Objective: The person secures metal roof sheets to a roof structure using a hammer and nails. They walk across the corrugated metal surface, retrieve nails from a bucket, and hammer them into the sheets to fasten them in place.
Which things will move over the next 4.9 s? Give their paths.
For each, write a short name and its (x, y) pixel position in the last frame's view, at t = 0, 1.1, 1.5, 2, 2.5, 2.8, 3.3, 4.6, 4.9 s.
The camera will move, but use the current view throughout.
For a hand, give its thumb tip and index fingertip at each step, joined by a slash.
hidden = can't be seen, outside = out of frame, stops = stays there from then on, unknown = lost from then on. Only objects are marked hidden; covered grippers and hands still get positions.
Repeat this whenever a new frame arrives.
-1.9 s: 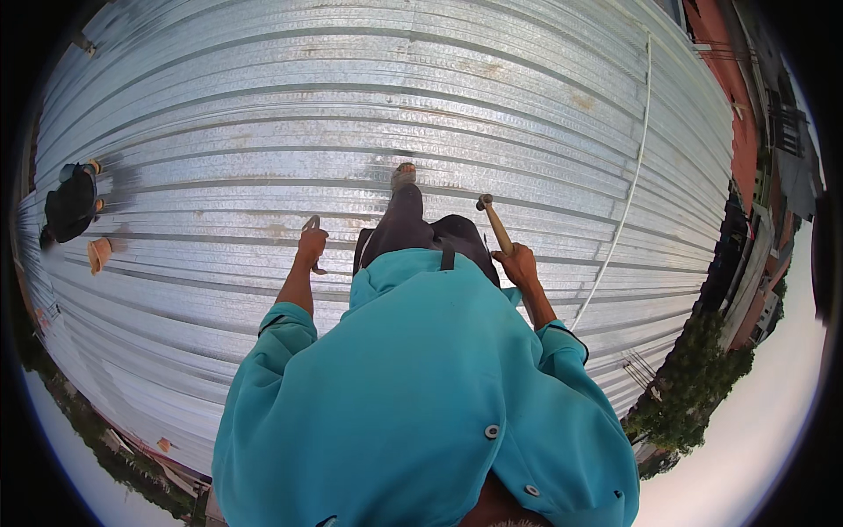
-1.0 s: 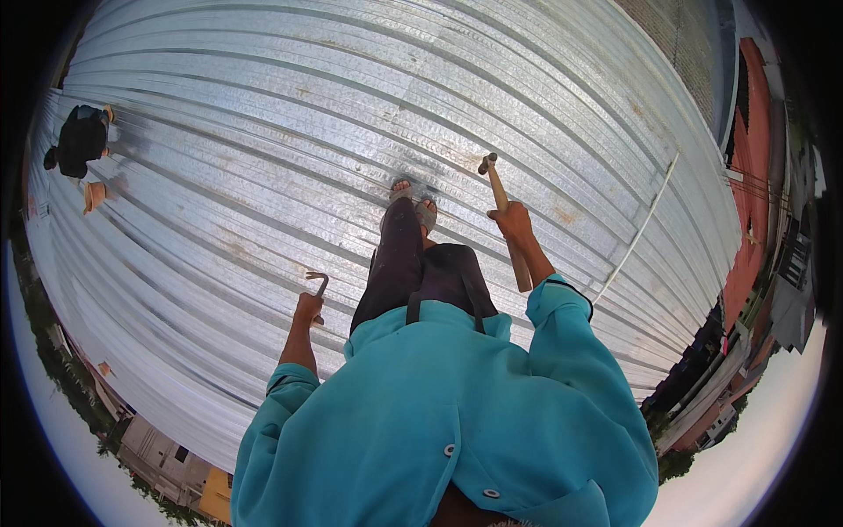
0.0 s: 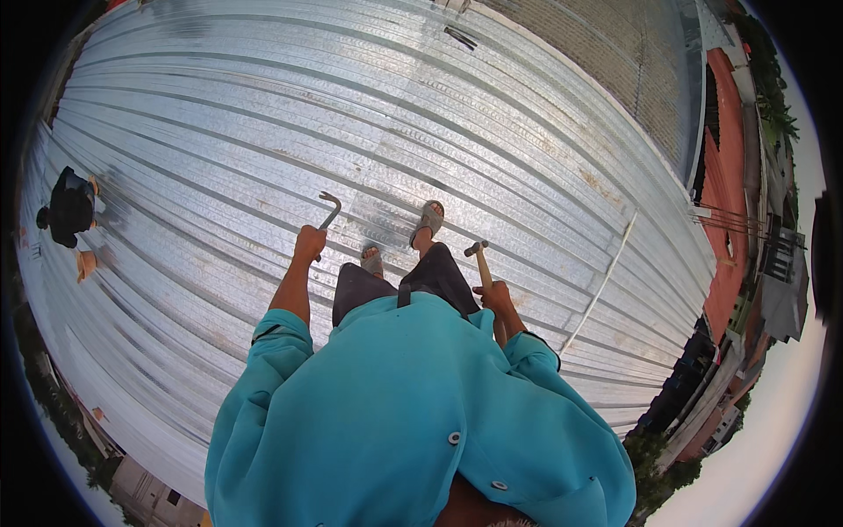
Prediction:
small wooden-handled hammer: (489, 287) (513, 79) (508, 68) (510, 72) (521, 95) (513, 90) (521, 88) (416, 39) (375, 29)
hooked metal pry bar: (323, 227) (430, 87) (502, 73) (519, 77) (527, 98) (518, 92) (526, 94) hidden hidden
left hand: (325, 230)/(318, 239) (436, 96)/(427, 95) (513, 67)/(507, 70) (500, 107)/(493, 111) (502, 146)/(499, 150) (507, 152)/(504, 156) (509, 148)/(507, 150) (340, 204)/(344, 206) (356, 205)/(362, 206)
right hand: (473, 288)/(482, 294) (500, 79)/(507, 84) (499, 71)/(505, 74) (519, 78)/(518, 75) (527, 100)/(526, 96) (518, 94)/(519, 91) (526, 94)/(527, 89) (421, 45)/(426, 37) (375, 33)/(381, 27)

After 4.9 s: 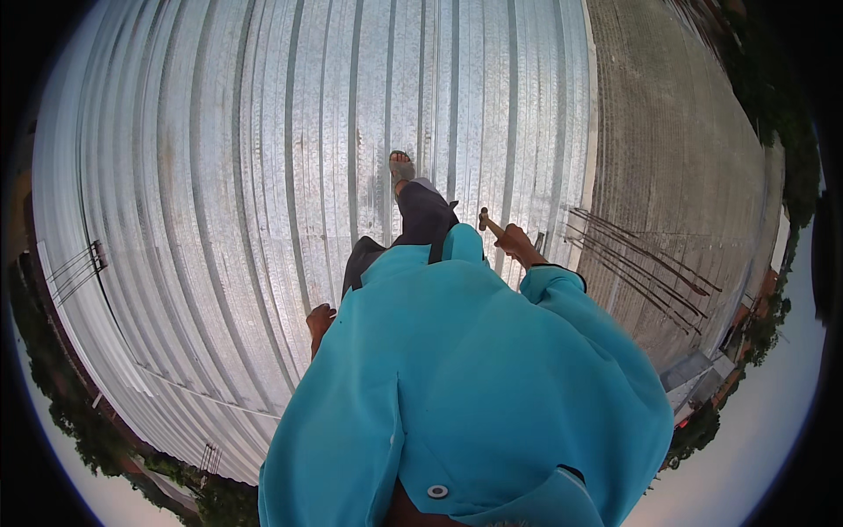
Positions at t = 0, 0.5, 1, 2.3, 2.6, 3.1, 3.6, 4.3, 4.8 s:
small wooden-handled hammer: (501, 235) (470, 50) (328, 80) (143, 18) (124, 34) (118, 11) (117, 9) hidden hidden
left hand: (327, 299)/(330, 299) (267, 204)/(272, 203) (161, 183)/(166, 183) (89, 123)/(94, 123) (71, 107)/(74, 108) (69, 92)/(72, 93) (77, 76)/(76, 77) unknown
right hand: (495, 238)/(505, 238) (448, 49)/(460, 49) (321, 86)/(334, 84) (137, 27)/(145, 20) (119, 41)/(124, 36) (113, 18)/(119, 13) (112, 16)/(117, 12) unknown

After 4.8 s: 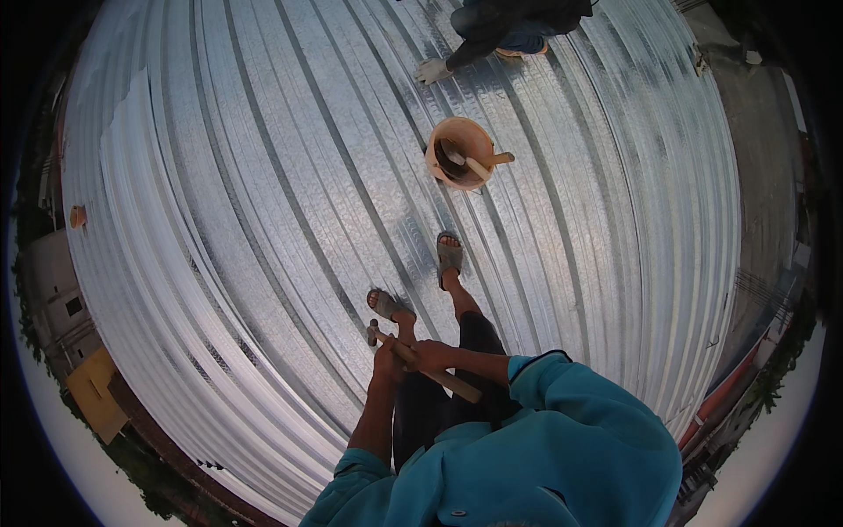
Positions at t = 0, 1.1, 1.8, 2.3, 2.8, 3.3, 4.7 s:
small wooden-handled hammer: (419, 362) (397, 397) (398, 405) (403, 403) (401, 400) (402, 397) (506, 310)
large hatchet-like hammer with thick pale handle: (489, 162) (489, 162) (489, 162) (489, 162) (489, 162) (460, 237) (511, 291)
orange plastic bucket: (461, 153) (460, 162) (437, 216) stops
trowel with cream handle: (469, 162) (469, 162) (469, 162) (440, 222) (459, 207) stops
left hand: (390, 336)/(398, 335) (387, 368)/(389, 373) (387, 377)/(390, 382) (393, 377)/(395, 383) (393, 377)/(395, 382) (395, 374)/(397, 380) (424, 209)/(418, 208)
right hand: (403, 360)/(412, 348) (456, 193)/(460, 196) (430, 273)/(433, 270) (443, 229)/(447, 221) (455, 208)/(456, 200) (452, 235)/(450, 229) (505, 314)/(505, 314)

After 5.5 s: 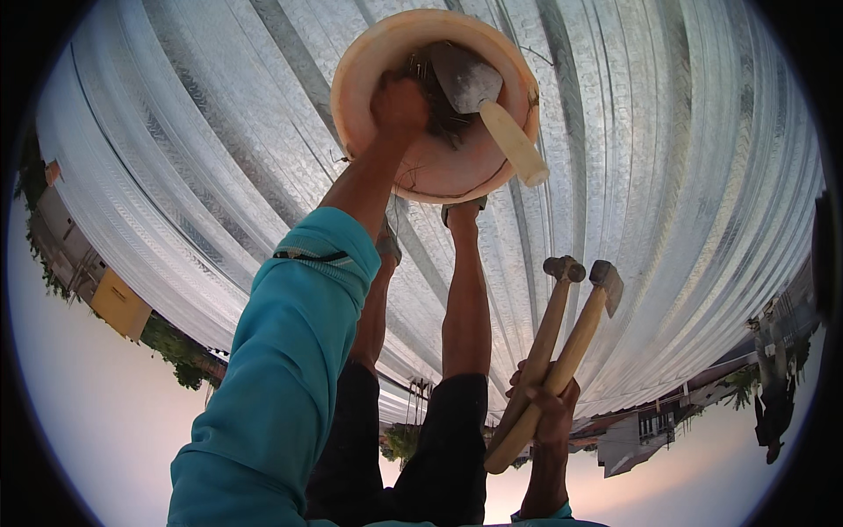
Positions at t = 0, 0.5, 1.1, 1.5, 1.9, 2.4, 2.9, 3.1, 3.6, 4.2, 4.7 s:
small wooden-handled hammer: (536, 362) (506, 372) (444, 426) (412, 432) (456, 438) (502, 442) hidden hidden hidden (574, 442) (627, 434)
large hatchet-like hammer with thick pale handle: (562, 369) (535, 394) (459, 485) (416, 476) (422, 480) (498, 480) (515, 474) (520, 472) (554, 464) (578, 457) (629, 442)
small bunch of nails: (399, 90) (360, 131) (267, 261) (390, 384) (565, 452) (623, 463) (655, 419) (662, 419) (623, 437) (619, 425) (619, 433)
left hand: (415, 97)/(413, 94) (383, 123)/(383, 119) (270, 278)/(268, 254) (375, 396)/(372, 377) (444, 355)/(440, 344) (624, 464)/(625, 462) (656, 420)/(654, 416) (661, 422)/(661, 417) (621, 441)/(622, 434) (616, 427)/(616, 424) (620, 434)/(621, 430)
right hand: (531, 390)/(530, 368) (502, 411)/(499, 386) (445, 467)/(441, 445) (413, 459)/(408, 450) (416, 468)/(411, 459) (499, 467)/(494, 460) (498, 459)/(492, 454) (516, 463)/(511, 459) (530, 455)/(526, 452) (576, 451)/(574, 449) (625, 437)/(625, 435)

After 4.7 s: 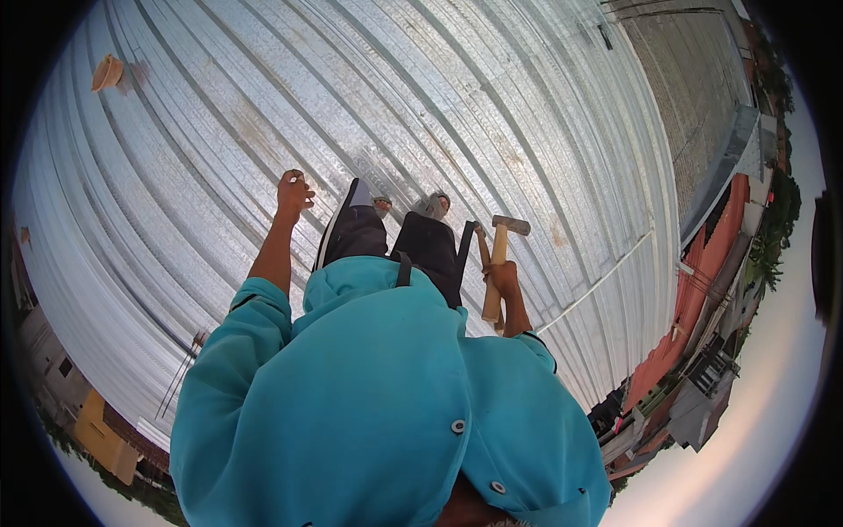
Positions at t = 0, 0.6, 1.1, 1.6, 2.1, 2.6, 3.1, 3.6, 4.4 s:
small wooden-handled hammer: (486, 263) (467, 147) (477, 146) (456, 156) stops
large hatchet-like hammer with thick pale handle: (498, 267) (470, 140) (486, 143) (482, 141) (381, 145) (358, 159) (360, 164) (361, 152) (358, 151)
small bunch of nails: (296, 178) (327, 227) (333, 185) stops
left hand: (303, 180)/(303, 175) (329, 223)/(328, 223) (333, 183)/(333, 183) (336, 182)/(338, 181) stops
right hand: (485, 268)/(487, 271) (466, 150)/(469, 145) (480, 148)/(483, 145) (475, 147)/(482, 142) (382, 154)/(380, 144) (352, 166)/(340, 156) (352, 166)/(342, 159) (346, 159)/(337, 151) (346, 160)/(342, 155)

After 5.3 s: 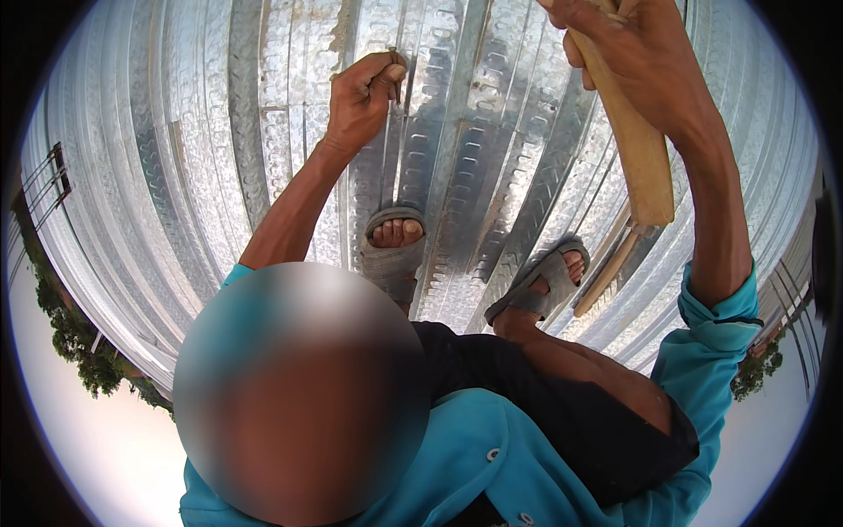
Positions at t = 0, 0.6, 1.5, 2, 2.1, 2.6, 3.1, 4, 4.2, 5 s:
large hatchet-like hammer with thick pale handle: (616, 82) (540, 90) (596, 79) (591, 50) (533, 93) (602, 108) (740, 257) (696, 223) (720, 225) (721, 228)
small bunch of nails: (396, 67) (406, 75) (404, 60) (405, 58) (408, 63) (386, 74) (559, 69) (616, 135) stops
left hand: (399, 67)/(404, 70) (403, 67)/(407, 69) (405, 67)/(410, 65) (402, 71)/(402, 68) (407, 71)/(407, 67) (397, 69)/(391, 67) (582, 91)/(563, 70) (621, 137)/(617, 134) stops
right hand: (547, 4)/outside (507, 76)/(492, 25) (544, 42)/outside (504, 26)/outside (502, 77)/(480, 27) (561, 98)/(577, 21) (739, 230)/(738, 220) (687, 211)/(686, 186) (707, 195)/(714, 162) (716, 176)/(723, 149)

